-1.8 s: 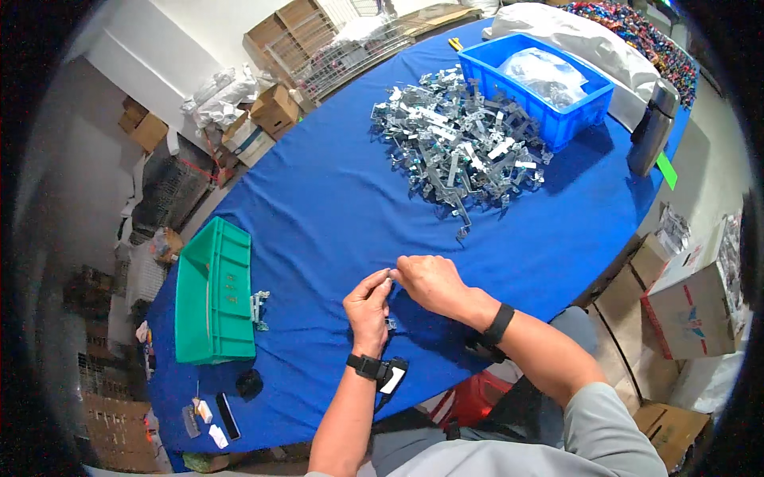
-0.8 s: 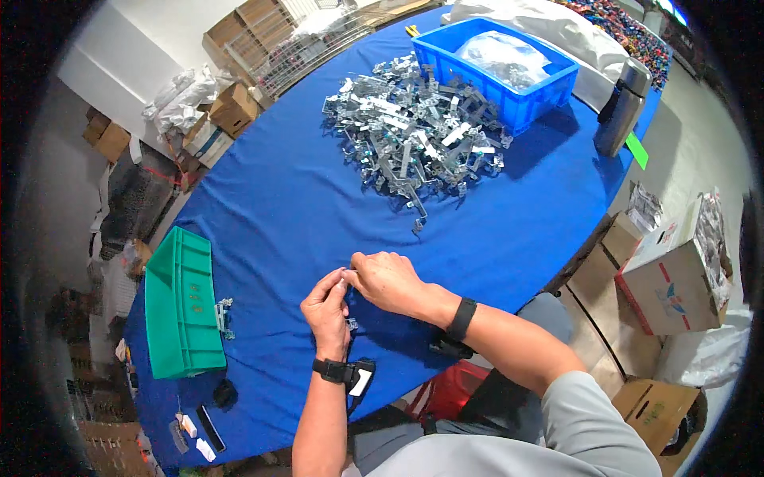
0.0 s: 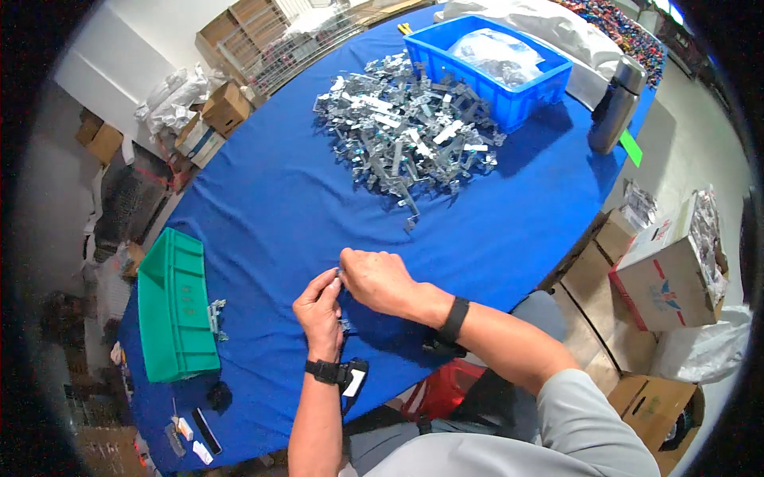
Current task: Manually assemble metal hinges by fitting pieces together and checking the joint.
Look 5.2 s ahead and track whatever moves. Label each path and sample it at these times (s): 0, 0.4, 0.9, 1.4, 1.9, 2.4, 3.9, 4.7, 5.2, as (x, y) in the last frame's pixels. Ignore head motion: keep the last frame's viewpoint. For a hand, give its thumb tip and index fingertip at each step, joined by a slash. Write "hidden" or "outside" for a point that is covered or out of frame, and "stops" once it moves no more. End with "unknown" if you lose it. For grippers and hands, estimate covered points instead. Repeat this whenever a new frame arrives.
silver metal hinge bracket: (341, 303) (339, 304) (343, 302) (345, 304) (346, 298) (344, 304) (324, 294) (335, 307) (339, 303)
thin metal pin: hidden (343, 271) (348, 269) (357, 270) (355, 270) (351, 274) (338, 287) (348, 267) hidden
left hand: (335, 280)/(333, 270) (334, 281)/(332, 271) (340, 280)/(338, 269) (344, 279)/(342, 268) (341, 282)/(340, 272) (337, 283)/(337, 273) (305, 282)/(310, 272) (329, 282)/(328, 268) (334, 279)/(336, 266)
right hand: (344, 272)/(355, 267) (341, 272)/(356, 269) (349, 272)/(361, 267) (352, 270)/(364, 265) (349, 272)/(360, 265) (347, 275)/(358, 269) (338, 289)/(346, 289) (351, 266)/(357, 264) (467, 102)/(476, 106)

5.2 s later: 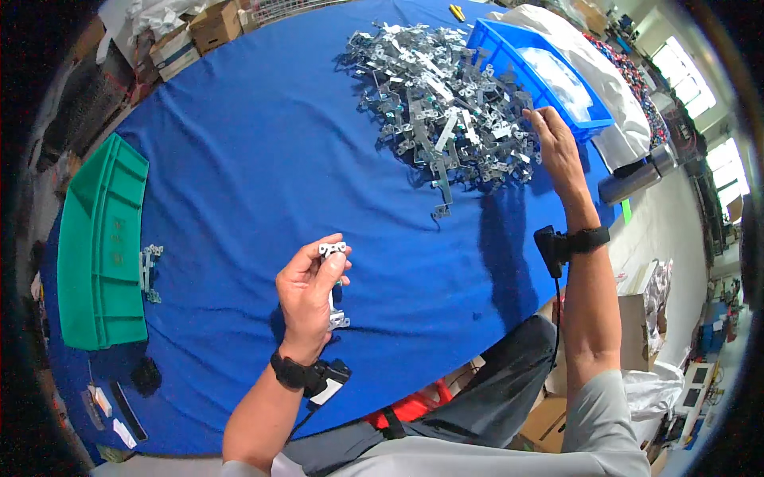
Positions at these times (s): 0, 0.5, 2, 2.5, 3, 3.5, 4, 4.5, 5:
silver metal hinge bracket: (333, 286) (332, 289) (345, 283) (348, 277) (335, 283) (333, 280) (328, 284) (322, 284) (320, 284)
thin metal pin: hidden hidden (485, 308) (423, 269) (379, 241) (364, 240) (348, 246) (346, 247) (340, 247)
left hand: (335, 254)/(336, 236) (338, 256)/(337, 239) (341, 251)/(346, 237) (346, 244)/(351, 231) (332, 250)/(337, 236) (330, 249)/(330, 236) (326, 254)/(324, 240) (316, 255)/(315, 240) (315, 255)/(314, 240)
right hand: (529, 112)/(530, 119) (523, 118)/(519, 125) (497, 311)/(481, 311) (521, 125)/(486, 113) (379, 244)/(382, 237) (362, 245)/(370, 240) (350, 253)/(361, 250) (346, 253)/(356, 246) (343, 252)/(354, 249)

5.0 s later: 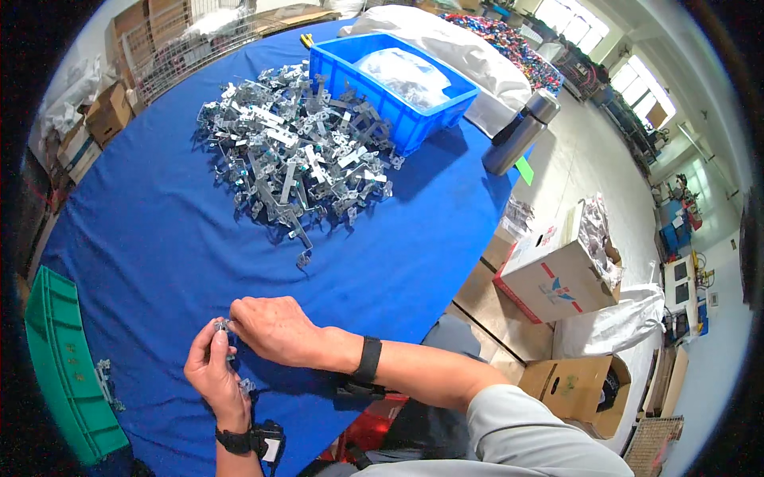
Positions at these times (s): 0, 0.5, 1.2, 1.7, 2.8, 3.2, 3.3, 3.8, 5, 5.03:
silver metal hinge bracket: (233, 357) (236, 359) (244, 352) (251, 354) (193, 366) (210, 361) (225, 364) (234, 357) (247, 354) (247, 354)
thin metal pin: (233, 321) (240, 318) (249, 314) (256, 318) hidden hidden hidden (235, 301) (250, 319) (251, 319)
left hand: (219, 333)/(215, 320) (220, 335)/(215, 323) (232, 324)/(224, 310) (243, 330)/(235, 314) (183, 328)/(180, 313) (203, 329)/(198, 313) (216, 330)/(209, 315) (221, 329)/(216, 315) (238, 329)/(232, 317) (237, 329)/(232, 317)
right hand: (237, 324)/(246, 319) (239, 326)/(249, 320) (252, 316)/(261, 308) (262, 322)/(269, 313) (327, 346)/(310, 333) (337, 338)/(326, 327) (320, 328)/(312, 320) (243, 308)/(246, 314) (256, 324)/(254, 318) (256, 324)/(254, 319)

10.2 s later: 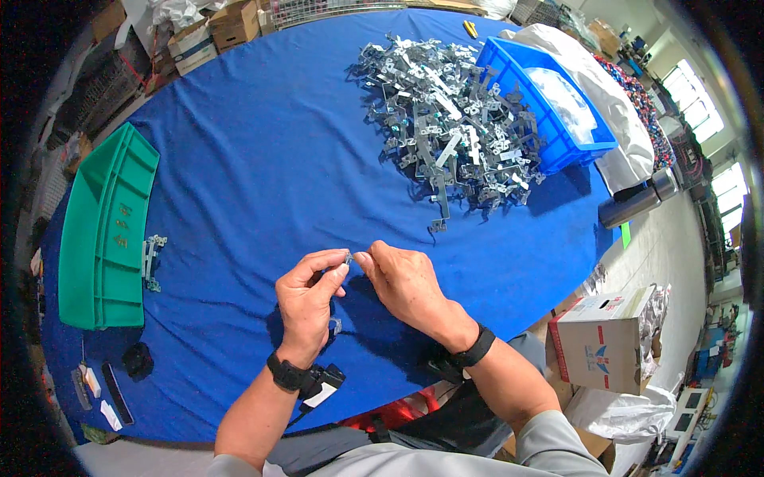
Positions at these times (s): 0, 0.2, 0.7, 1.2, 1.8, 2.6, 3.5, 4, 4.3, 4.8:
thin metal pin: (357, 256) (366, 259) (357, 257) (369, 259) (371, 258) (372, 259) (373, 256) (374, 255) stops

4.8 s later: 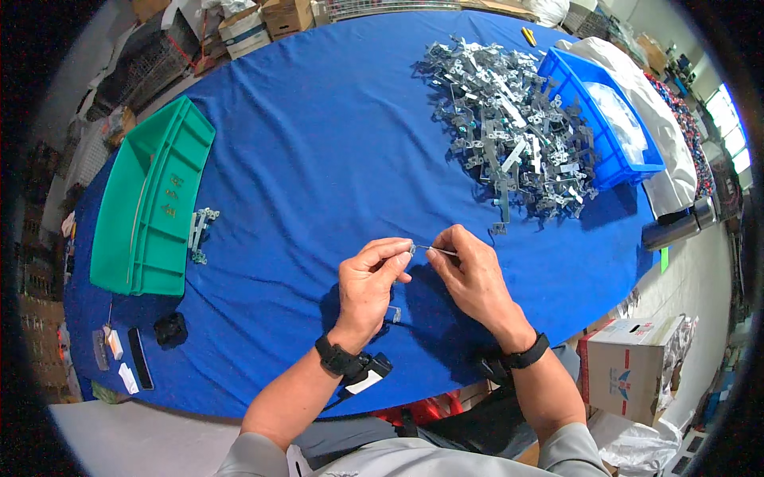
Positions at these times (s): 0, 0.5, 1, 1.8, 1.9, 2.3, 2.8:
silver metal hinge bracket: (400, 281) (401, 283) (400, 284) (408, 286) (411, 285) (410, 279) (322, 251)
left hand: (406, 255)/(409, 243) (407, 256)/(410, 243) (406, 255)/(409, 242) (414, 254)/(420, 242) (416, 252)/(422, 243) (414, 249)/(420, 239) (323, 219)/(328, 208)
right hand: (430, 253)/(441, 250) (427, 252)/(437, 250) (425, 254)/(434, 250) (431, 251)/(440, 250) (434, 250)/(444, 253) (432, 247)/(444, 248) (449, 246)/(456, 241)

